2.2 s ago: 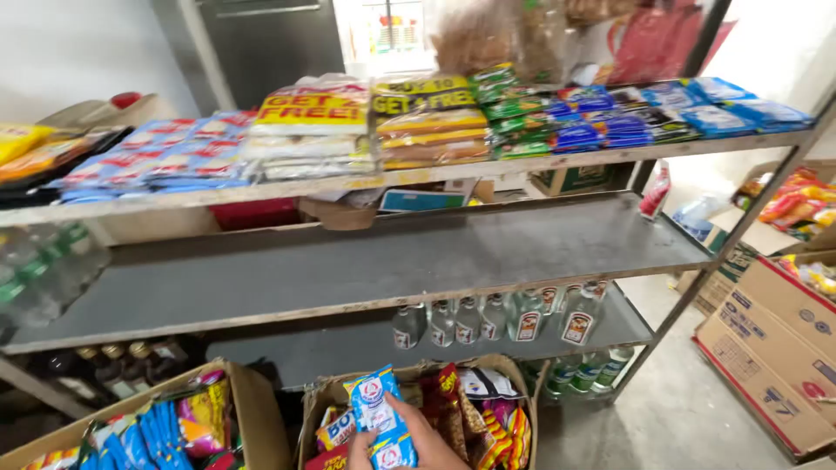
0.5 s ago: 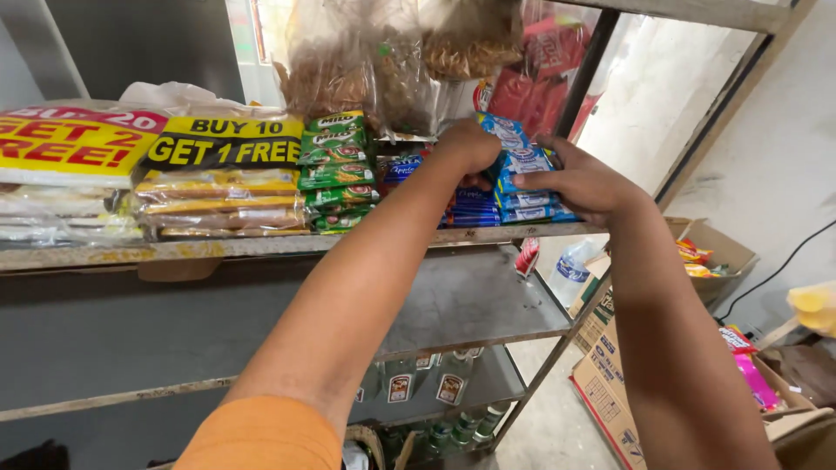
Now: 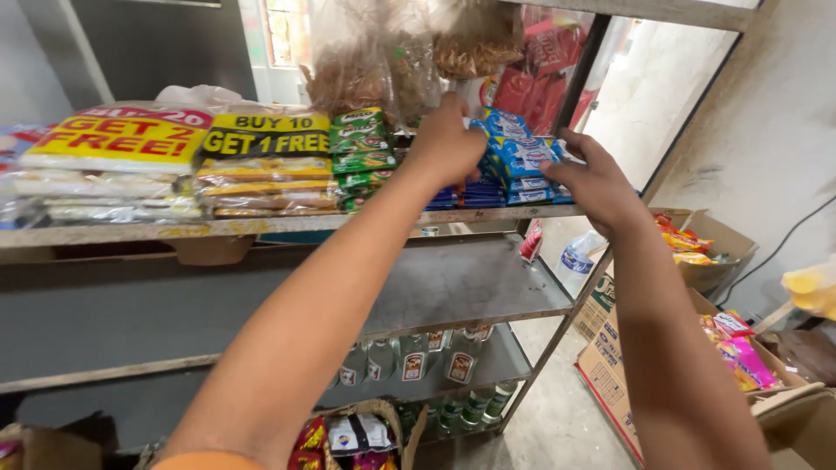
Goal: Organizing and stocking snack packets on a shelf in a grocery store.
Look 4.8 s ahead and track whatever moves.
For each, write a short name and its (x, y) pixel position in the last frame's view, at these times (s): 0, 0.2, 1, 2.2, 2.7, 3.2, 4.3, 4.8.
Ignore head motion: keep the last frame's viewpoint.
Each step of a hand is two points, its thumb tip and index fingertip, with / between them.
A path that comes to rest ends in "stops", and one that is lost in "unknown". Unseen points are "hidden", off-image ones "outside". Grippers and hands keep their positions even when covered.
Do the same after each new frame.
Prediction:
left hand: (474, 131)/(463, 112) (479, 203)/(473, 176) outside outside outside outside outside outside
right hand: (546, 165)/(561, 134) (521, 229)/(543, 195) outside outside outside outside outside outside

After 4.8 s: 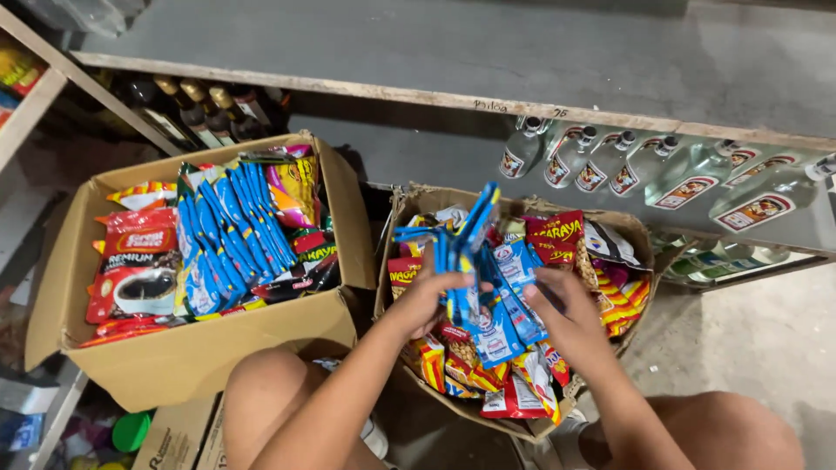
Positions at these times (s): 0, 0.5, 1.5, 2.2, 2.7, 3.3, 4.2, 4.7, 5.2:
blue Bear Brand sachet strip: (509, 311) (504, 341) stops
blue Bear Brand sachet strip: (457, 268) (483, 283) (446, 258) (465, 269) (548, 262) (543, 246) (465, 352) (477, 314) (449, 296)
blue Bear Brand sachet strip: hidden (511, 271) (523, 290) hidden hidden hidden (488, 271) stops
left hand: (469, 279)/(463, 246) (498, 313)/(476, 267) (463, 322)/(457, 258) (468, 300)/(436, 245) (494, 305)/(495, 299) (491, 284)/(484, 265) (468, 306)/(471, 253) (452, 241)/(485, 274) (443, 230)/(468, 235)
right hand: (531, 291)/(536, 274) (523, 265)/(519, 254) (520, 284)/(541, 253) (530, 261)/(519, 240) (580, 234)/(577, 214) (576, 240)/(573, 224) (485, 334)/(460, 324) (496, 288)/(479, 282) (456, 349)/(447, 326)

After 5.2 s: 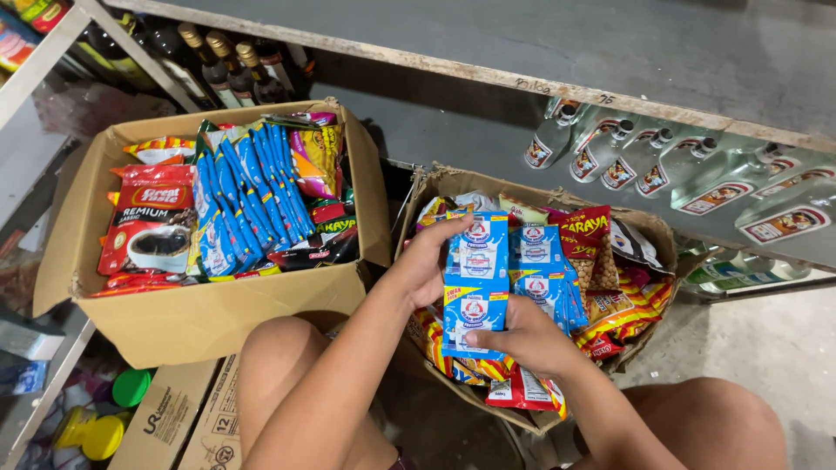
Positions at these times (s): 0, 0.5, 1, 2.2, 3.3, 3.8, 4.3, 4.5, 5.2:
blue Bear Brand sachet strip: (475, 285) (481, 276) (503, 277) (520, 298) (541, 278) (510, 265) (507, 256) (505, 263) (456, 277)
left hand: (469, 217)/(493, 225) (498, 271)/(501, 251) (476, 252)/(514, 262) (523, 311)/(527, 292) (487, 243)/(470, 213) (457, 227)/(475, 210) (490, 234)/(492, 224) (486, 230)/(489, 230) (454, 248)/(438, 245)
right hand: (469, 339)/(461, 315) (548, 244)/(484, 259) (527, 258)/(517, 241) (560, 236)/(535, 239) (571, 255)/(532, 243) (525, 251)/(523, 251) (513, 256)/(505, 247) (505, 263)/(495, 251) (527, 270)/(531, 268)

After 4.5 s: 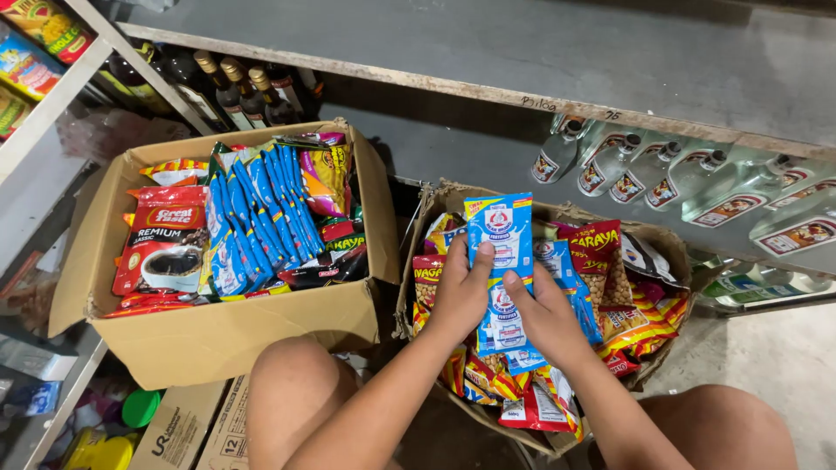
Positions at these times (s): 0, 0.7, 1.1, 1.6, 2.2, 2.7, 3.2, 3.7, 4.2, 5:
blue Bear Brand sachet strip: (525, 359) (525, 359) (525, 359) (539, 297) (544, 274) (527, 272) (515, 274) (486, 275) (460, 293) (495, 281)
blue Bear Brand sachet strip: (502, 274) (459, 289) (466, 262) (470, 252) (470, 252) (470, 252) (470, 252) (463, 297) (450, 297) (473, 278)
blue Bear Brand sachet strip: (564, 277) (545, 286) (545, 281) (575, 278) (590, 292) stops
left hand: (489, 243)/(492, 243) (459, 261)/(442, 259) (494, 308)/(472, 295) (522, 301)/(516, 285) (511, 276)/(502, 240) (500, 274)/(490, 269) (506, 278)/(492, 261) (475, 262)/(465, 261) (446, 288)/(424, 273) (488, 275)/(477, 253)
right hand: (509, 276)/(499, 264) (532, 282)/(535, 281) (521, 322)/(568, 274) (565, 317)/(597, 260) (563, 271)/(532, 262) (567, 260)/(536, 252) (532, 261)/(514, 245) (498, 264)/(487, 253) (462, 298)/(469, 284) (502, 260)/(507, 245)

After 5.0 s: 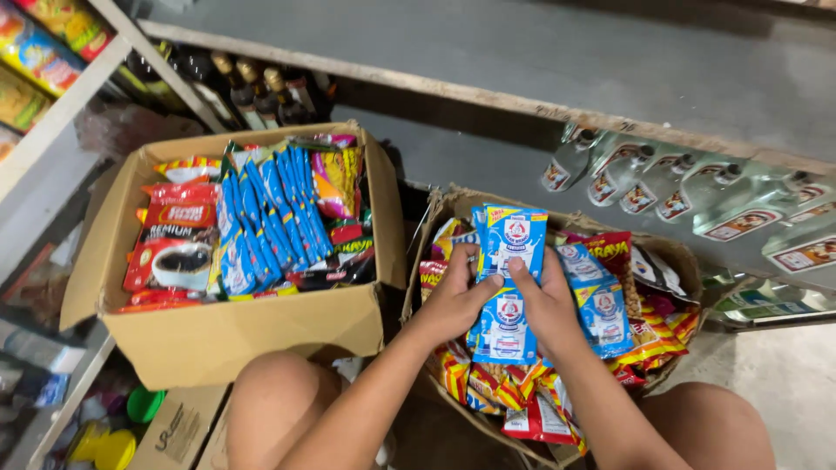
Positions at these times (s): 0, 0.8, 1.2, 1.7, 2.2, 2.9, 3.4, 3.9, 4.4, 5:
blue Bear Brand sachet strip: (509, 285) (700, 240) outside hidden outside outside hidden hidden hidden hidden
blue Bear Brand sachet strip: (489, 281) outside hidden hidden hidden hidden hidden hidden hidden hidden
blue Bear Brand sachet strip: (598, 300) (598, 300) (598, 300) (598, 300) (598, 300) (598, 300) (598, 300) (574, 295) (546, 312) (505, 321)
left hand: (500, 279)/(489, 256) (682, 218)/(657, 201) outside unknown
right hand: (514, 263)/(520, 249) (726, 240)/(750, 191) outside unknown

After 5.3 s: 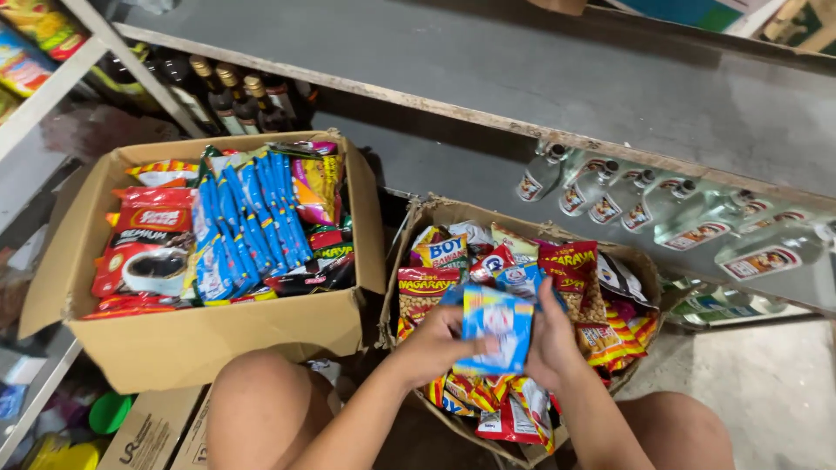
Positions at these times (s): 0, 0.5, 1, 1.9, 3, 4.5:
blue Bear Brand sachet strip: (494, 332) (481, 320) (458, 286) (519, 319) (514, 305) (472, 329)
left hand: (495, 347)/(499, 332) (455, 278)/(469, 278) (437, 267)/(439, 252) (518, 343)/(520, 313) (490, 334)/(488, 304) (471, 287)/(473, 281)
right hand: (541, 282)/(488, 296) (491, 329)/(484, 302) (497, 359)/(486, 341) (550, 259)/(550, 262) (528, 299)/(529, 272) (483, 306)/(477, 294)

